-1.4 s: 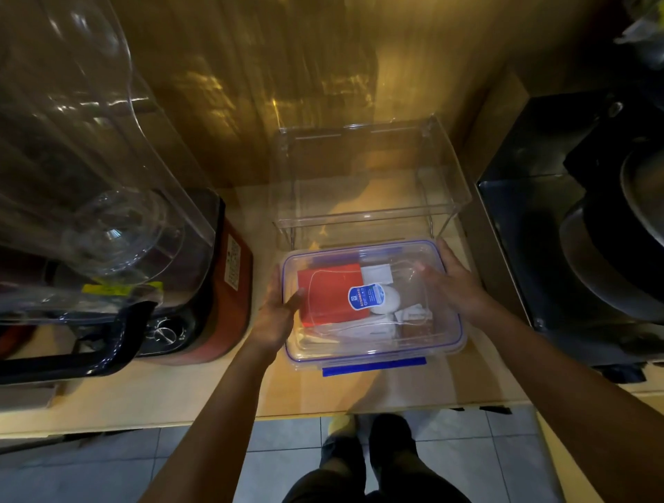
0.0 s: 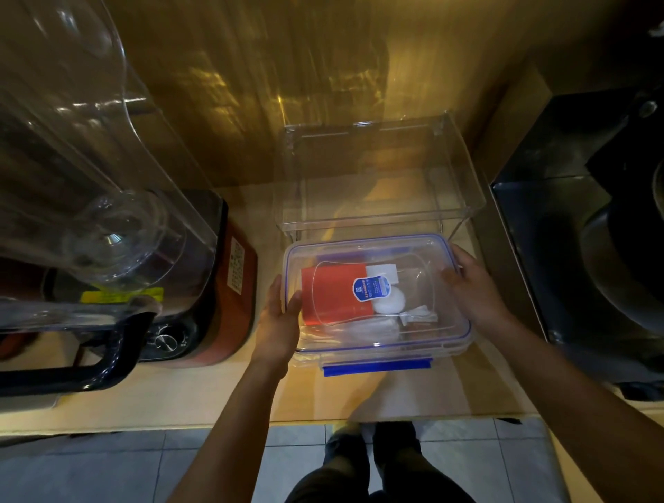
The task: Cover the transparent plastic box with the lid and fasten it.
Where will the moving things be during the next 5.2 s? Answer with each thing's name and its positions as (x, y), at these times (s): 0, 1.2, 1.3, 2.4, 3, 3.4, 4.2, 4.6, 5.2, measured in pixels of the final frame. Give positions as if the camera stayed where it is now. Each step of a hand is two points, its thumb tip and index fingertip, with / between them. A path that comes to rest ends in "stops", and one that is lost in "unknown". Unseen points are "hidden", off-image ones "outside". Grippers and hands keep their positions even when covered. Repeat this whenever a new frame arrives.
clear plastic lid with blue clips: (375, 295) (375, 328) stops
left hand: (301, 286)/(289, 268) (401, 347)/(385, 298) (402, 345)/(384, 296) (364, 407)/(400, 346) (341, 402)/(360, 355) (346, 396)/(357, 361) (395, 397)/(399, 373) (395, 395)/(401, 366) (374, 373)/(381, 334)
right hand: (437, 263)/(427, 246) (390, 257)/(411, 276) (385, 257)/(408, 276) (377, 270)/(384, 249) (378, 271)/(385, 254) (369, 277)/(374, 251) (357, 273)/(359, 251) (358, 273)/(360, 261) (391, 273)/(397, 248)

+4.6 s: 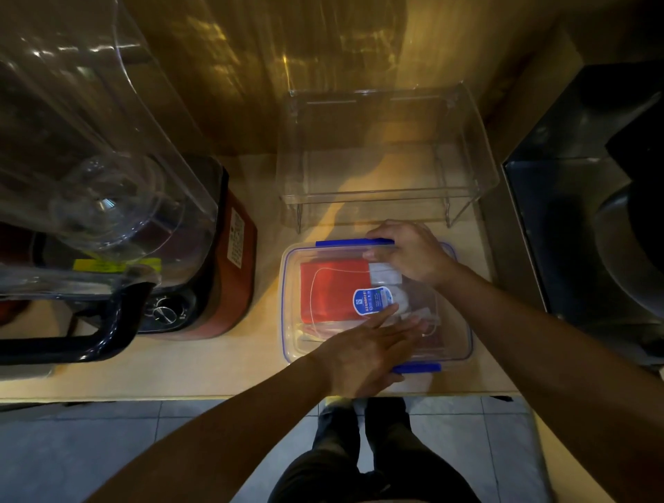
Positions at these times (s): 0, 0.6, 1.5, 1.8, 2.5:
clear plastic lid with blue clips: (376, 304) (375, 304) (397, 246) (411, 66) (391, 95)
transparent plastic box with red and white contents: (376, 310) (376, 310) (393, 274) (405, 112) (390, 129)
left hand: (396, 372)/(404, 345) (376, 350)/(384, 312) (272, 260)/(284, 272) (282, 79)/(298, 97) (295, 101)/(297, 106)
right hand: (363, 250)/(365, 238) (396, 252)/(403, 226) (515, 228)/(503, 219) (523, 58)/(526, 43) (463, 93)/(466, 97)

